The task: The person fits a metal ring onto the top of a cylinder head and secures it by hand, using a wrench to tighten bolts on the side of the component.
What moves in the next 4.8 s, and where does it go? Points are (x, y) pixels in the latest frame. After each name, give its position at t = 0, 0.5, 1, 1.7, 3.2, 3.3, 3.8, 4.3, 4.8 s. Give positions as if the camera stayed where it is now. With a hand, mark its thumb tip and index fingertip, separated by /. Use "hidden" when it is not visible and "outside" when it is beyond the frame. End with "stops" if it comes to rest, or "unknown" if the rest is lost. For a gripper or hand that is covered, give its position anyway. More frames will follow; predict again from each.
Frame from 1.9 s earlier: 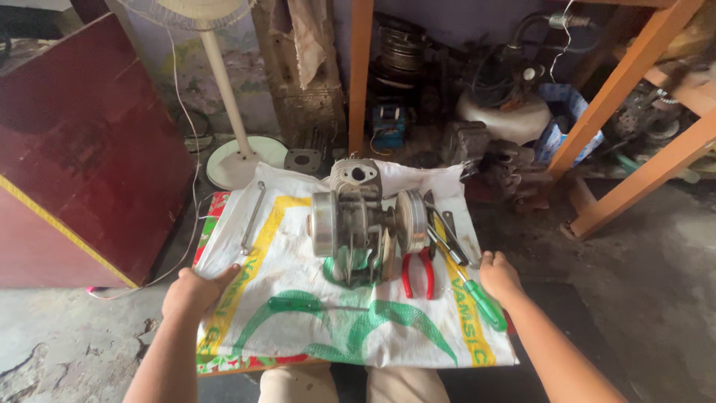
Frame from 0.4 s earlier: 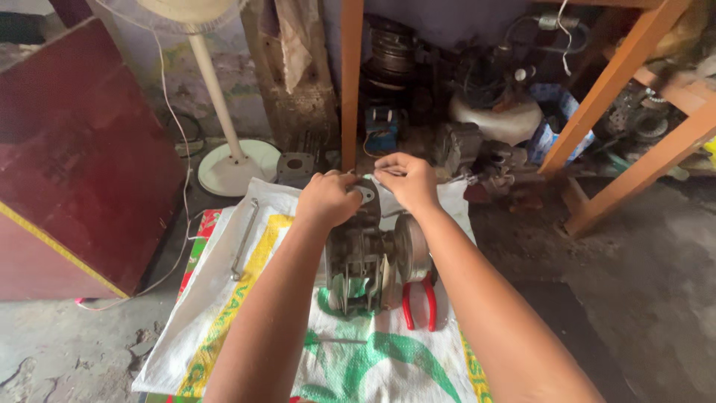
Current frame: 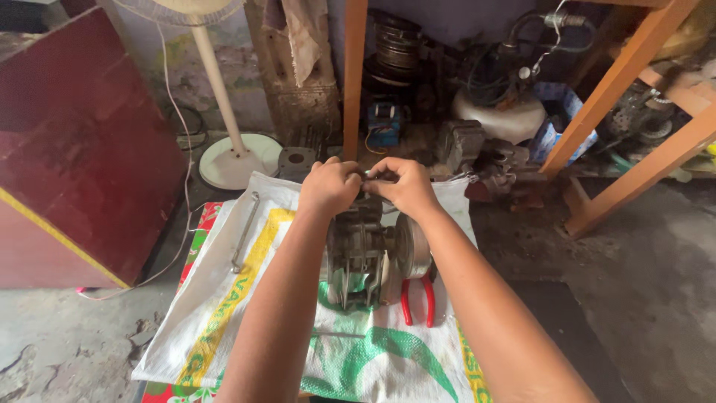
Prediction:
small metal wrench: (375, 175) (374, 175) (376, 178) (375, 182) (370, 178) (376, 191) (372, 187) (369, 184) (368, 180)
right hand: (364, 188)/(370, 178) (363, 186)/(378, 175) (370, 186)/(376, 176) (374, 193)/(373, 180) (378, 198)/(368, 189) (383, 197)/(374, 186) (379, 200)/(372, 191) (378, 200)/(369, 187) (382, 195)/(371, 188)

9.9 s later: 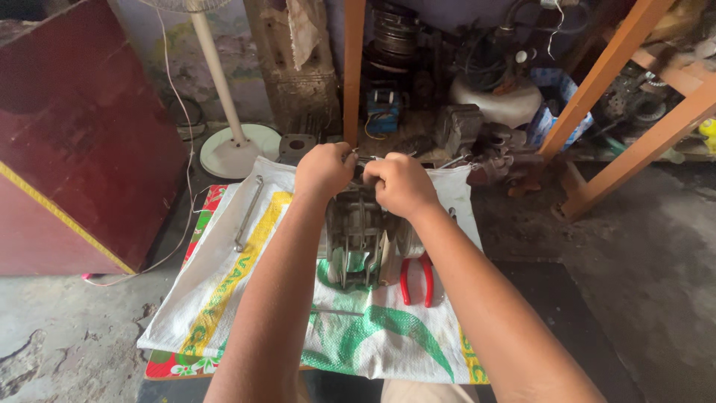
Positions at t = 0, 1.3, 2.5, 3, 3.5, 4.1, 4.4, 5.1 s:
left hand: (355, 155)/(348, 156) (354, 154)/(348, 156) (354, 155)/(347, 158) (324, 173)/(321, 170) stops

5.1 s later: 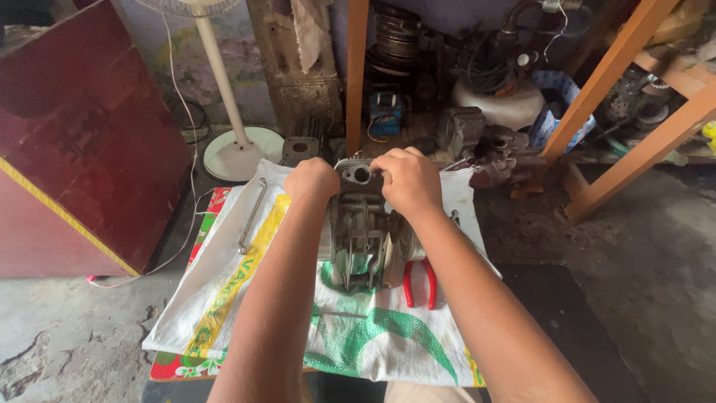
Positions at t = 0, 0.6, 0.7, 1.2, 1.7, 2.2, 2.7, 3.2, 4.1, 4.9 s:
right hand: (386, 171)/(374, 168) (379, 176)/(371, 173) stops

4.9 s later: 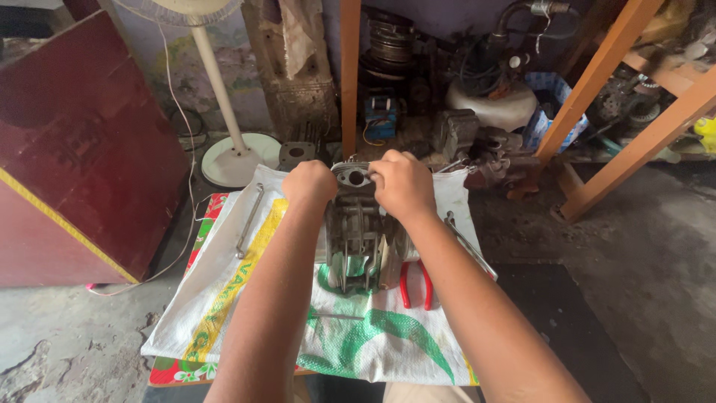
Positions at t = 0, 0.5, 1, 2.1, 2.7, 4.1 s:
left hand: (324, 186)/(321, 180) (324, 186)/(322, 181) (325, 183)/(322, 179) (327, 181)/(324, 179) (328, 179)/(324, 178) (343, 166)/(350, 155)
right hand: (373, 178)/(367, 175) (373, 179)/(367, 178) (373, 181)/(368, 179) (372, 180)/(367, 177) (368, 174)/(369, 169) (377, 180)/(386, 154)

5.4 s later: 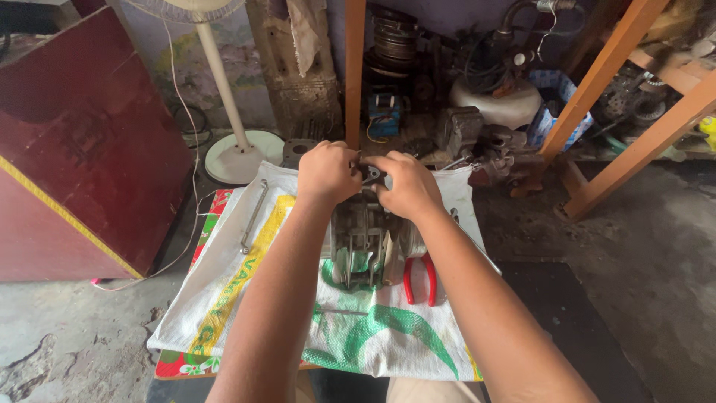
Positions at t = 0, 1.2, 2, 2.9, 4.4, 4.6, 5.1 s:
left hand: (353, 171)/(353, 167) (339, 164)/(337, 146) (341, 161)/(336, 150) (340, 170)/(342, 165) (339, 176)/(344, 168) stops
right hand: (376, 188)/(366, 161) (365, 188)/(364, 163) (360, 194)/(351, 172) (379, 181)/(385, 167) (391, 186)/(392, 172) (384, 176)/(383, 166) (387, 183)/(366, 165)

